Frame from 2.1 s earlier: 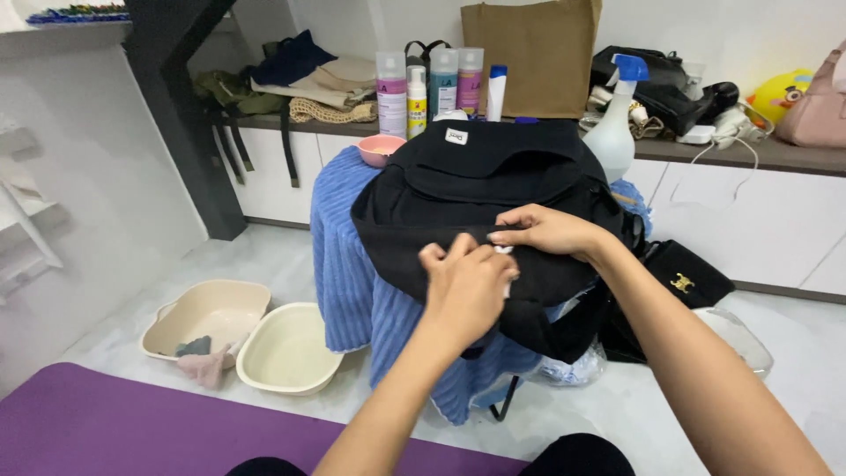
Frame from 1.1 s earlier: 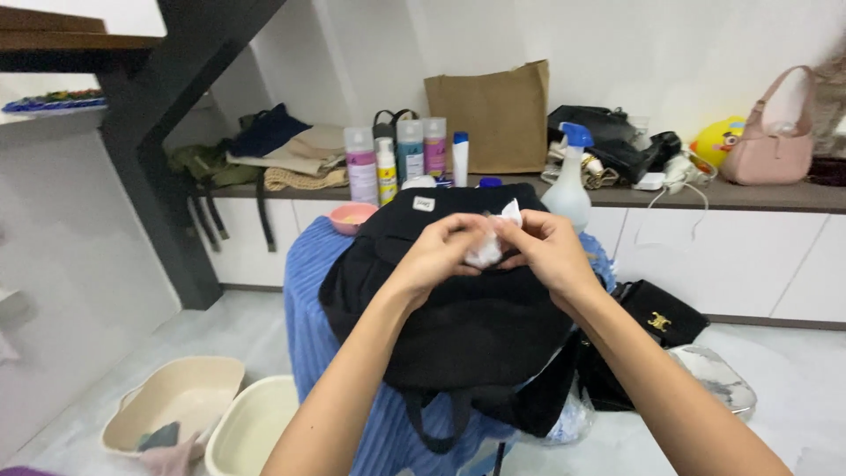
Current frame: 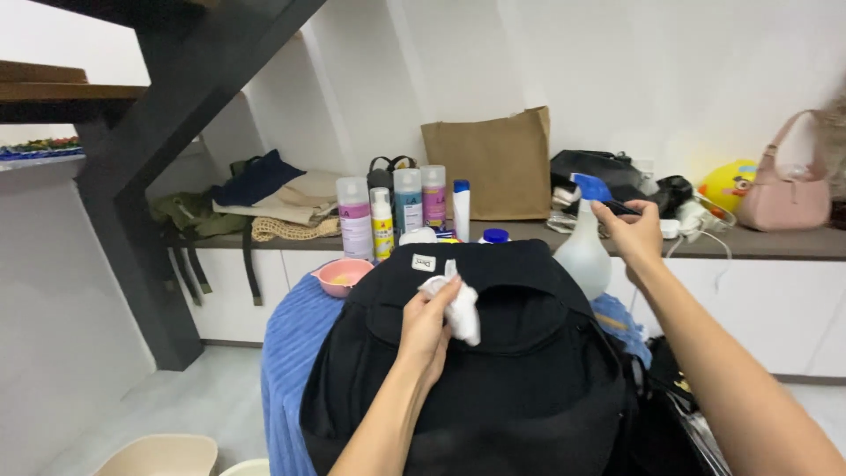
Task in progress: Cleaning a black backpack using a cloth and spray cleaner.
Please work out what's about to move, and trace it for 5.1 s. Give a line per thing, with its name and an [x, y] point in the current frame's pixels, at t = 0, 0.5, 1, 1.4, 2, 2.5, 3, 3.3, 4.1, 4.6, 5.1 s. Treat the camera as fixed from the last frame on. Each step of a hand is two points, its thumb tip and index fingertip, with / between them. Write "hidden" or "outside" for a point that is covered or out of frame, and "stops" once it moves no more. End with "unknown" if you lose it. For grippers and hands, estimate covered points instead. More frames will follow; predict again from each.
small white cloth: [457, 307] [455, 309] [437, 294] [447, 306] [464, 316] [432, 292] [456, 288] [458, 292] [449, 292] outside outside
spray bottle with blue trigger: [583, 251] [581, 253] [608, 302] [591, 357] [626, 282] [602, 254] [592, 253] [589, 251] [610, 272] stops
left hand: [460, 277]/[456, 283] [450, 281]/[457, 270] [426, 273]/[439, 262] [411, 276]/[456, 272] [456, 344]/[475, 294] [434, 289]/[443, 292] [462, 288]/[476, 285] [462, 282]/[473, 281] [453, 300]/[449, 287] outside/[553, 452] outside
right hand: [597, 206]/[629, 208] [545, 203]/[555, 190] [508, 245]/[513, 227] [467, 308]/[502, 323] [555, 191]/[561, 173] [585, 180]/[595, 185] [576, 199]/[601, 196] [575, 213]/[601, 202] [512, 444]/[506, 406] [504, 398]/[536, 417] [499, 394]/[539, 408]

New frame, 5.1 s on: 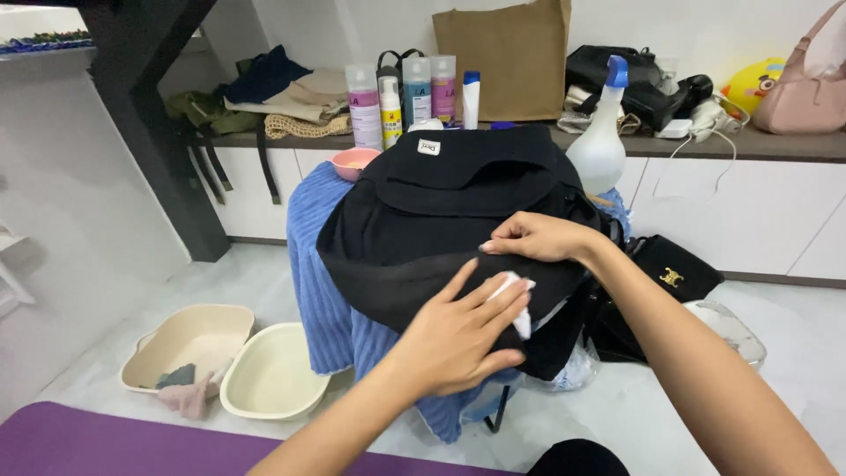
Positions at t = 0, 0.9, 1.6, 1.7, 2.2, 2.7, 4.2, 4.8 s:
small white cloth: [517, 304] [489, 267] [477, 291] [469, 253] [463, 269] [478, 285] [501, 262] [505, 260]
left hand: [520, 356]/[524, 291] [531, 330]/[485, 251] [516, 368]/[471, 286] [514, 305]/[461, 241] [505, 326]/[455, 258] [521, 351]/[477, 277] [557, 328]/[539, 243] [557, 326]/[523, 249]
right hand: [488, 247]/[521, 257] [495, 238]/[495, 256] [491, 238]/[491, 255] [489, 233]/[500, 253] [491, 233]/[494, 251] [492, 236]/[504, 256] [493, 230]/[508, 253] [494, 228]/[506, 252]

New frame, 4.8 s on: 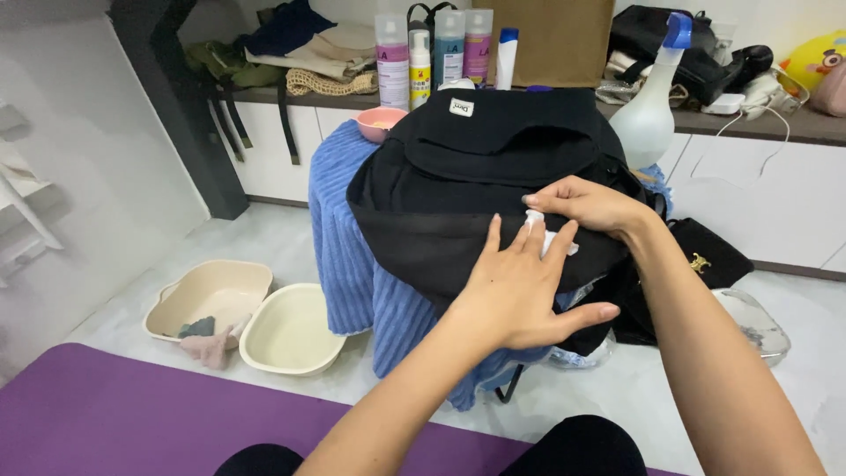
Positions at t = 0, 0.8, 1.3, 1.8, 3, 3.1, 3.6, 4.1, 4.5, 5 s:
black backpack: [492, 196] [491, 197] [492, 199] [493, 203] [478, 213] stops
small white cloth: [549, 237] [546, 237] [529, 241] [523, 250] [510, 248] [504, 254] [568, 237] [641, 253] [528, 269] [562, 256]
left hand: [606, 309]/[566, 225] [611, 307]/[553, 222] [580, 321]/[524, 248] [535, 309]/[515, 266] [526, 233]/[514, 241] [525, 231]/[515, 241] [525, 227]/[513, 242] [522, 218]/[509, 233] [518, 225]/[500, 242] [512, 220]/[506, 238]
right hand: [531, 203]/[543, 229] [531, 203]/[543, 229] [533, 205]/[536, 228] [533, 204]/[540, 228] [529, 266]/[512, 242] [523, 281]/[501, 258] [584, 253]/[570, 235] [648, 287]/[644, 258] [556, 307]/[527, 271] [574, 296]/[549, 262]

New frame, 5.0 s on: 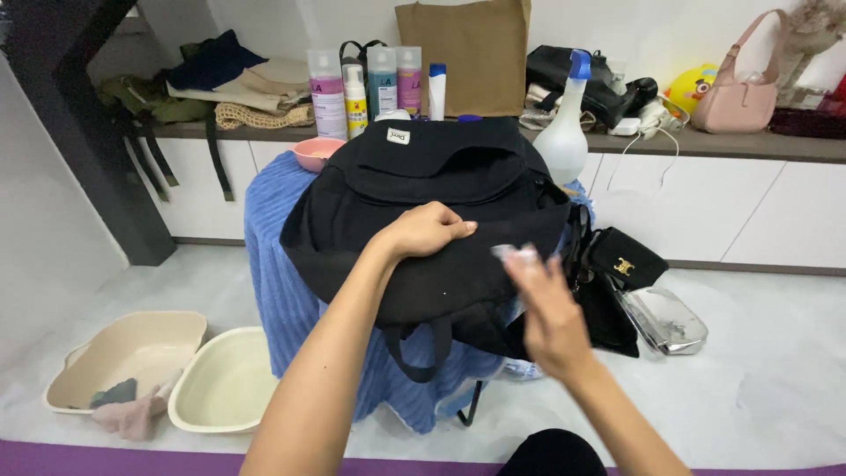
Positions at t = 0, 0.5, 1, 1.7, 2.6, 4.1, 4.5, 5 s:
small white cloth: [513, 254] [566, 240] [519, 210] [493, 225] [436, 265] [426, 296] [440, 295] [445, 275]
left hand: [464, 228]/[459, 245] [461, 224]/[460, 240] [463, 225]/[462, 242] [465, 224]/[465, 239] [401, 247]/[392, 261] [397, 241]/[389, 255] stops
right hand: [527, 289]/[503, 260] [604, 240]/[590, 207] [523, 242]/[510, 222] [513, 250]/[489, 226] [439, 296]/[407, 275] [452, 307]/[436, 285] [467, 305]/[455, 280] [468, 286]/[472, 263]

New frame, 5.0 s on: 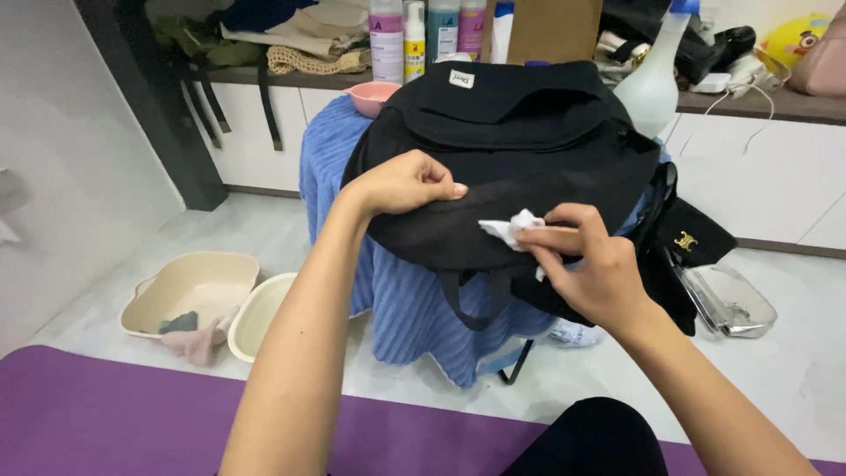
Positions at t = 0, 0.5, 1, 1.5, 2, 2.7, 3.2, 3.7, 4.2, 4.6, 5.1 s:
black backpack: [502, 167] [505, 168] [503, 168] [502, 166] [519, 167] [523, 168] [527, 167] [534, 166] stops
small white cloth: [513, 229] [510, 192] [498, 188] [478, 187] [477, 192] [469, 208] [471, 205] [480, 206] [472, 196] [390, 184] [486, 200]
left hand: [457, 190]/[448, 205] [453, 189]/[449, 204] [448, 186]/[450, 201] [441, 186]/[443, 203] [480, 216]/[473, 181] [467, 214]/[467, 211] [460, 205]/[469, 198] [475, 210]/[475, 197] [474, 205]/[468, 197] [387, 189]/[389, 174] [485, 206]/[470, 203]
right hand: [537, 243]/[547, 216] [532, 213]/[539, 188] [521, 205]/[529, 182] [493, 204]/[496, 186] [486, 167]/[491, 134] [492, 215]/[473, 195] [488, 214]/[476, 198] [493, 208]/[480, 199] [496, 199]/[486, 199] stops

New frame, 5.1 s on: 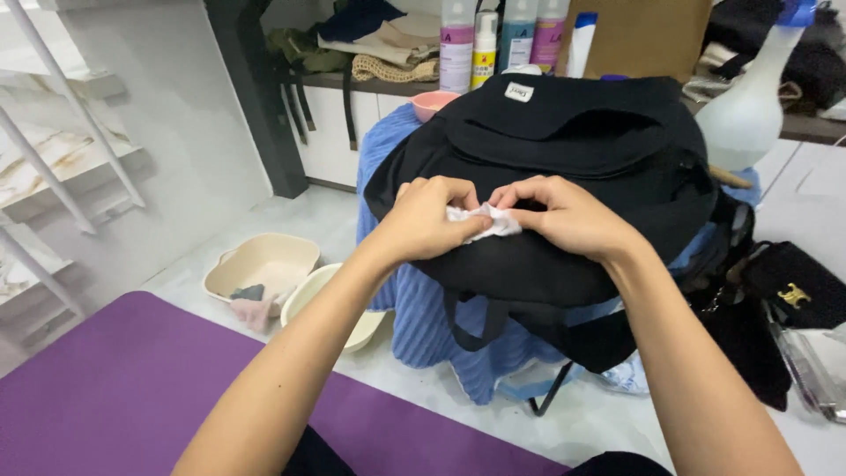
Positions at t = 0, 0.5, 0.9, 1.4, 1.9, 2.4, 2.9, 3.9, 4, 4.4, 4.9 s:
black backpack: [539, 193] [539, 194] [528, 193] [534, 199] [532, 199] [535, 199] [510, 198] [526, 191] stops
small white cloth: [486, 221] [370, 191] [472, 238] [427, 240] [420, 244] [396, 241] [394, 156] [401, 195] [430, 216] [406, 175] [423, 178]
left hand: [484, 227]/[472, 222] [379, 191]/[380, 182] [466, 246]/[475, 232] [413, 248]/[425, 237] [400, 257]/[415, 249] [378, 255]/[396, 247] [386, 183]/[400, 158] [397, 213]/[399, 217] [419, 249]/[415, 251] [397, 195]/[408, 179] [408, 199]/[423, 188]
right hand: [494, 220]/[489, 222] [499, 214]/[494, 218] [481, 218]/[497, 230] [485, 216]/[499, 231] [485, 218]/[499, 233] [489, 212]/[506, 227] [555, 173]/[568, 189] [478, 173]/[477, 192] [480, 174]/[478, 190] [476, 169]/[470, 188] [482, 172]/[473, 190]

